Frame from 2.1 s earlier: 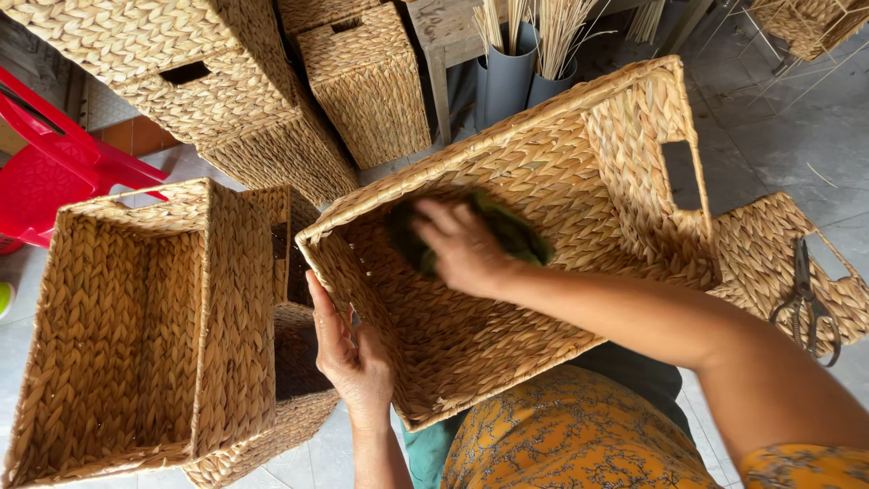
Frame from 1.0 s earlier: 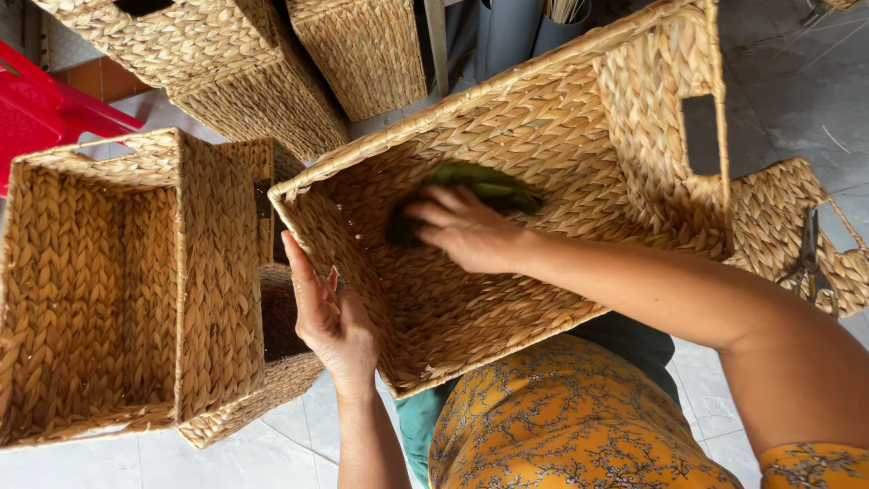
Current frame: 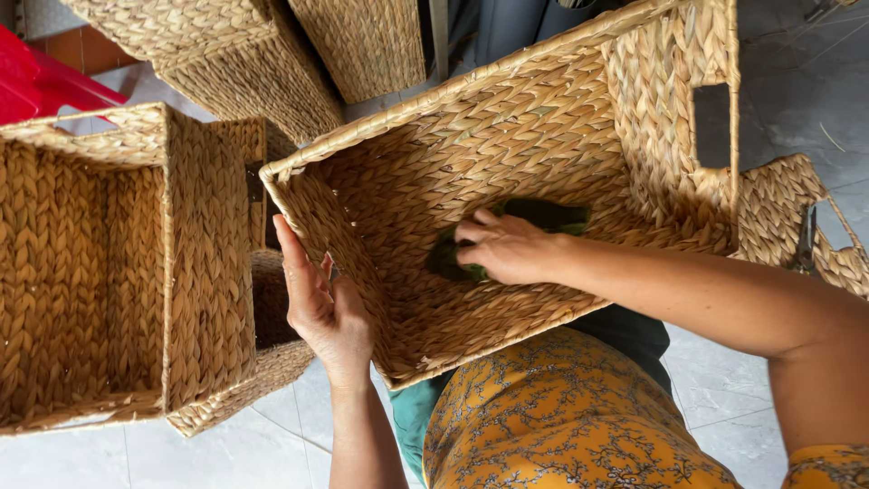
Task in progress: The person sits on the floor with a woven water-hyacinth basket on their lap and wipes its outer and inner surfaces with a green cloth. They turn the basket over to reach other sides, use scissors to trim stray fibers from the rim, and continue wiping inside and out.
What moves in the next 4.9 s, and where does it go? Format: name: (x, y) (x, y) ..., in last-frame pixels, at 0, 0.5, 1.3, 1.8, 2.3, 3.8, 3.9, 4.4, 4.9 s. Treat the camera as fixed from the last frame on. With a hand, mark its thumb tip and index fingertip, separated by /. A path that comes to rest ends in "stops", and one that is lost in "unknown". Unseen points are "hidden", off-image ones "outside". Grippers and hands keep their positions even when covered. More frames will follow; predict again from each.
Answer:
rectangular woven basket: (502, 190) (501, 196) (502, 181) (466, 158) (487, 162) (501, 141) (502, 141) (494, 116) (466, 94)
green cloth: (502, 231) (555, 219) (573, 194) (725, 159) (820, 195) (744, 181) (748, 182) (733, 153) (682, 145)
left hand: (339, 289)/(276, 220) (344, 288)/(283, 218) (348, 248)/(279, 202) (340, 237)/(311, 182) (323, 249)/(315, 205) (317, 228)/(258, 176) (318, 229)/(261, 177) (300, 174)/(265, 130) (278, 116)/(249, 81)
right hand: (503, 257)/(468, 264) (599, 224)/(568, 213) (597, 189)/(578, 177) (802, 192)/(828, 166) outside (769, 170)/(769, 126) (771, 169)/(771, 128) (767, 123)/(769, 86) (706, 128)/(725, 90)

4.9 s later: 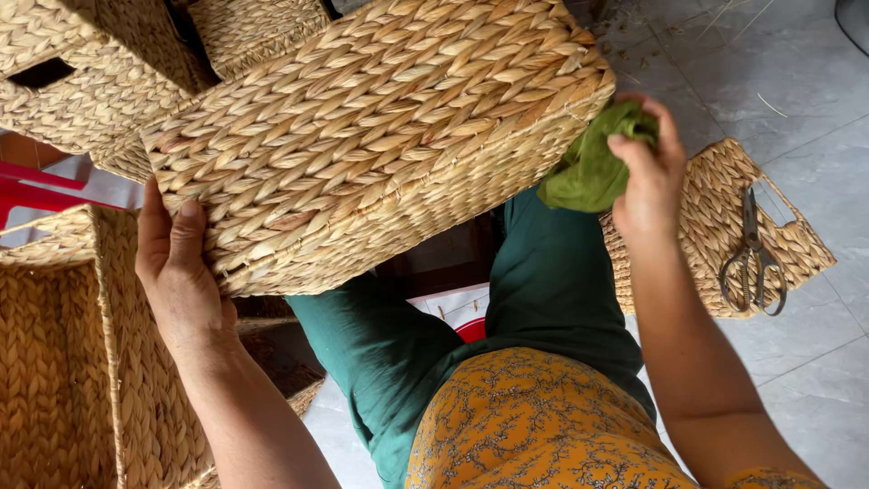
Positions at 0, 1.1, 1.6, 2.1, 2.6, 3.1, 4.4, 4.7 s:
rectangular woven basket: (380, 147) (380, 145) (380, 148) (401, 148) (412, 130) (417, 132) (435, 209) (428, 209)
green cloth: (597, 160) (589, 184) (562, 186) (583, 169) (342, 241) (531, 146) (561, 183) (579, 145)
left hand: (186, 208)/(156, 176) (188, 209)/(157, 176) (190, 210)/(157, 177) (198, 193)/(169, 148) (221, 167)/(214, 135) (325, 129)/(311, 99) (314, 257)/(316, 244) (313, 250)/(313, 234)
right hand: (615, 142)/(624, 104) (580, 153)/(613, 129) (562, 146)/(567, 145) (691, 154)/(671, 132) (344, 280)/(306, 273) (564, 93)/(594, 46) (562, 158)/(555, 119) (604, 141)/(598, 100)

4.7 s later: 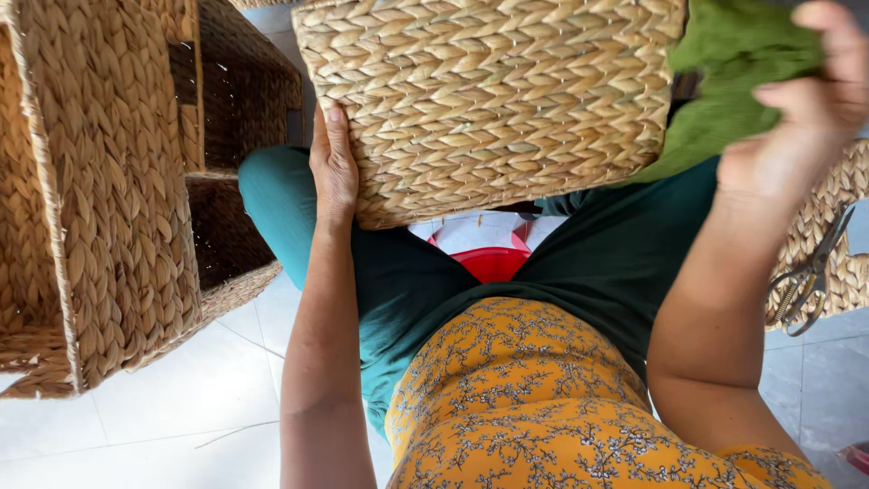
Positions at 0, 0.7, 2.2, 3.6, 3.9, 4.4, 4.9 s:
rectangular woven basket: (489, 102) (483, 98) (498, 88) (490, 75) (489, 70) (474, 75) (480, 73)
green cloth: (726, 88) hidden (477, 115) (606, 59) (470, 122) (479, 121) (479, 121)
left hand: (333, 110)/(332, 85) (343, 110)/(331, 87) (350, 116)/(337, 88) (349, 114)/(335, 86) (342, 116)/(327, 88) (330, 119)/(316, 93) (335, 118)/(317, 95)

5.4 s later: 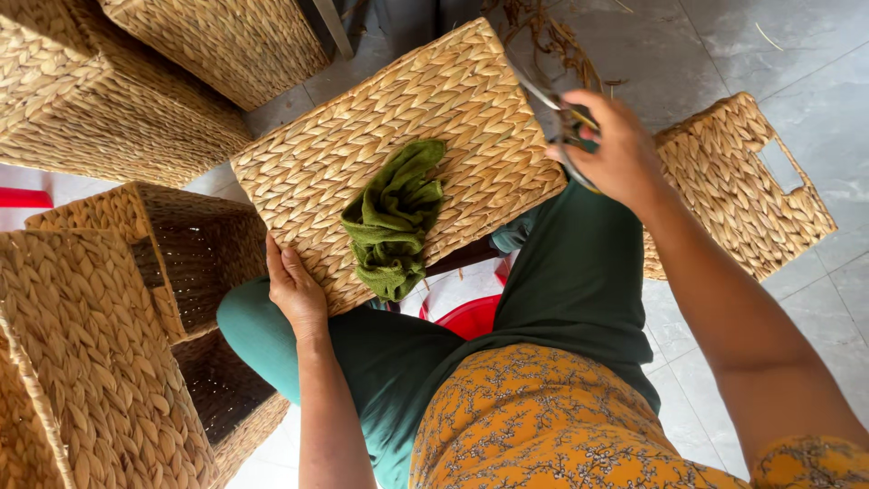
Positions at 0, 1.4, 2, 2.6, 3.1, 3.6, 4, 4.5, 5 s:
green cloth: (394, 217) (394, 217) (394, 217) (399, 203) (396, 158) (413, 130) (481, 125) (433, 196) (498, 183)
metal scissors: (559, 120) (715, 124) (732, 205) stops
left hand: (286, 248)/(268, 233) (292, 246)/(275, 231) (294, 240)/(279, 223) stops
right hand: (552, 151)/(573, 97) (705, 136)/(725, 105) (652, 171)/(672, 138) (426, 216)/(404, 197) (398, 189)/(383, 171) (429, 131)/(407, 117) (491, 168)/(477, 149) (425, 243)/(406, 221) (443, 238)/(428, 231)

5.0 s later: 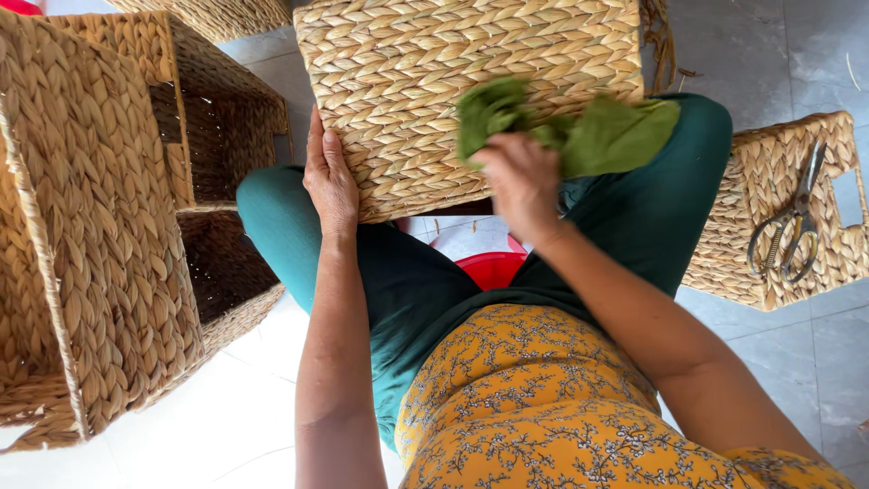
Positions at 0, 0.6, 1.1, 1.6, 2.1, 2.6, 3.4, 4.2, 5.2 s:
green cloth: (563, 129) (602, 83) (637, 83) (586, 74) (586, 74) (586, 74) (568, 47) (571, 49) (594, 61)
left hand: (330, 131)/(316, 107) (332, 132)/(317, 108) (325, 136)/(312, 113) (385, 141)/(383, 123) (434, 121)/(438, 113) (432, 119)/(436, 115) (336, 107)/(308, 80) (443, 109)/(436, 107) (435, 108)/(431, 105)
right hand: (489, 172)/(478, 159) (593, 104)/(592, 97) (665, 34)/(672, 38) (685, 128)/(684, 117) (665, 128)/(659, 122) (661, 128)/(657, 123) (558, 96)/(571, 56) (561, 101)/(572, 69) (584, 95)/(604, 55)

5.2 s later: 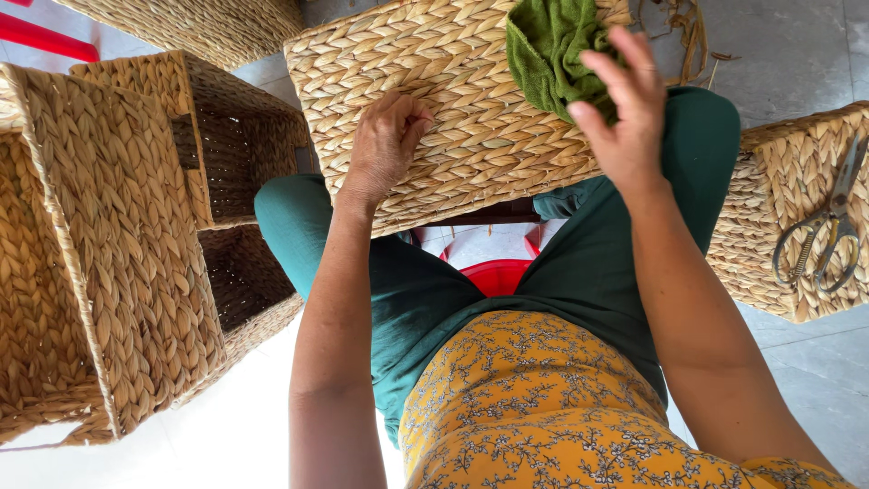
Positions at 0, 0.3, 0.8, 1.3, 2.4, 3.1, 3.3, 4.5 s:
green cloth: (559, 57) (559, 57) (559, 57) (559, 57) (559, 57) (559, 57) (559, 57) (575, 18)
metal scissors: (828, 220) (828, 220) (821, 227) (810, 235) (485, 161) (623, 127) (807, 187) (794, 249)
left hand: (427, 123)/(423, 121) (424, 122)/(425, 115) (426, 121)/(426, 118) (428, 119)/(429, 117) (433, 120)/(427, 116) (398, 135)/(398, 137) (489, 259)/(500, 249) (325, 195)/(317, 180)
right hand: (578, 101)/(596, 60) (815, 182)/(855, 160) (782, 261)/(828, 249) (789, 233)/(839, 193) (522, 178)/(503, 132) (625, 159)/(655, 116) (791, 194)/(828, 167) (604, 60)/(626, 16)

